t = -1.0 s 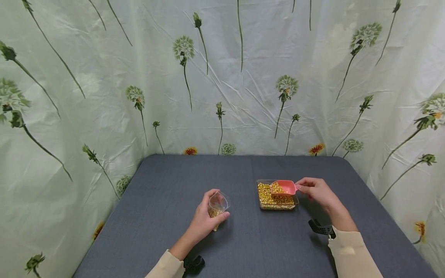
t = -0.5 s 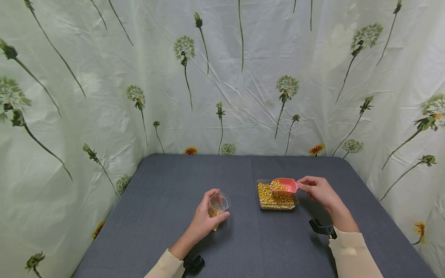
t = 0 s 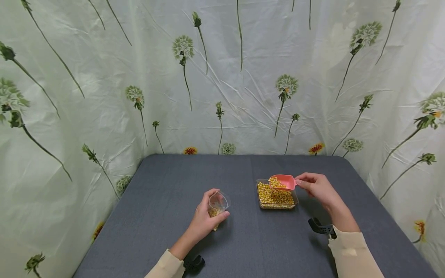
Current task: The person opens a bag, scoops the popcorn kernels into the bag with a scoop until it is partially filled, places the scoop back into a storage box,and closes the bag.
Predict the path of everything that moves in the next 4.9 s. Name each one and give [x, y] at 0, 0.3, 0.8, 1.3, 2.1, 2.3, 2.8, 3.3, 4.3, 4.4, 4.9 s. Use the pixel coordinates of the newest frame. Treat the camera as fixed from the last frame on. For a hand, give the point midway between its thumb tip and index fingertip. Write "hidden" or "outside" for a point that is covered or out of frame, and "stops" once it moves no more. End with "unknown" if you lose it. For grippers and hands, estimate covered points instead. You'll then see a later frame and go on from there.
pink plastic scoop: [284, 183] [282, 182] [275, 183] [265, 188] [249, 194] [244, 196] [238, 199] [235, 199] [232, 199] stops
right hand: [295, 182] [292, 181] [285, 182] [275, 186] [258, 191] [254, 194] [247, 197] [244, 197] [238, 201] stops

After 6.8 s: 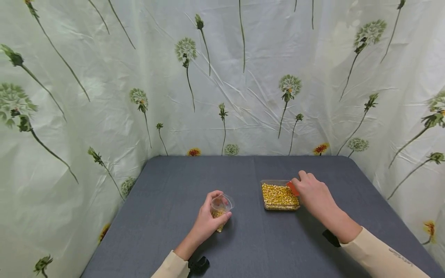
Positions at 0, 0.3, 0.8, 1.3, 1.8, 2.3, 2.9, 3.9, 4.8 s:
pink plastic scoop: [293, 188] [292, 190] [289, 192] [287, 194] [288, 194] [290, 195] [290, 195] [288, 191] [274, 188]
right hand: [299, 192] [296, 190] [294, 191] [294, 192] [297, 194] [300, 195] [301, 196] [299, 191] [285, 188]

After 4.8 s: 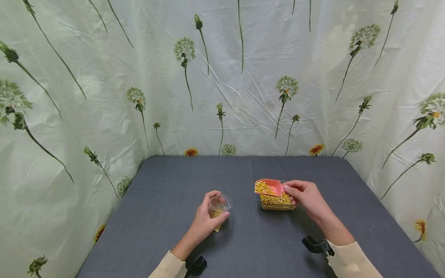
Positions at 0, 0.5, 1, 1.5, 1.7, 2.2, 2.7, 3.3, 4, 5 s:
pink plastic scoop: [271, 188] [264, 184] [255, 184] [246, 189] [243, 191] [237, 197] [232, 201] [229, 203] [229, 201] [226, 200]
right hand: [282, 188] [274, 185] [265, 185] [256, 188] [253, 190] [247, 195] [241, 197] [238, 198] [237, 196] [231, 198]

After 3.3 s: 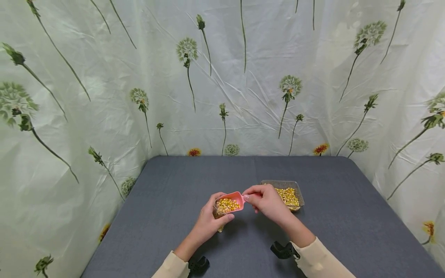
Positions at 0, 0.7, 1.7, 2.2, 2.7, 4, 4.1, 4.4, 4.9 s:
pink plastic scoop: [232, 203] [232, 201] [228, 201] [235, 198] [253, 189] [279, 197] [279, 197] [284, 194] [292, 195]
right hand: [241, 199] [240, 197] [234, 199] [242, 196] [261, 188] [286, 195] [286, 195] [291, 192] [298, 194]

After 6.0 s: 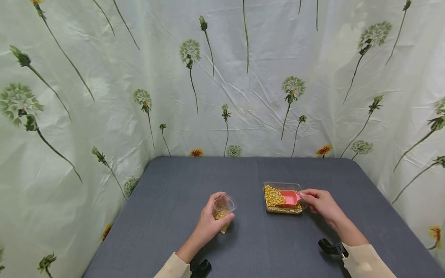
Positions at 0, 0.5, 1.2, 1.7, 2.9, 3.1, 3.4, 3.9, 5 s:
pink plastic scoop: [289, 198] [291, 196] [292, 193] [290, 190] [270, 183] [266, 182] [260, 182] [253, 185] [242, 195]
right hand: [298, 196] [302, 194] [304, 192] [302, 189] [281, 181] [277, 181] [272, 180] [264, 182] [253, 191]

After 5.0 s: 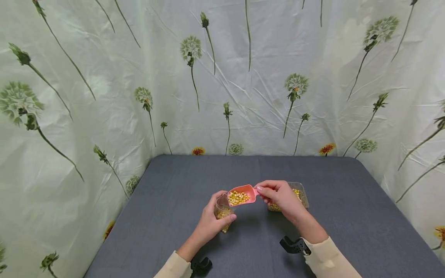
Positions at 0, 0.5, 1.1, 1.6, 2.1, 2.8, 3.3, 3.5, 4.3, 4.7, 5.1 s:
pink plastic scoop: [243, 195] [239, 199] [237, 200] [236, 201] [234, 199] [244, 197] [273, 190] [278, 191] [300, 195] [298, 197] [294, 197]
right hand: [255, 190] [249, 194] [246, 194] [243, 196] [240, 199] [251, 196] [280, 189] [285, 190] [300, 189] stops

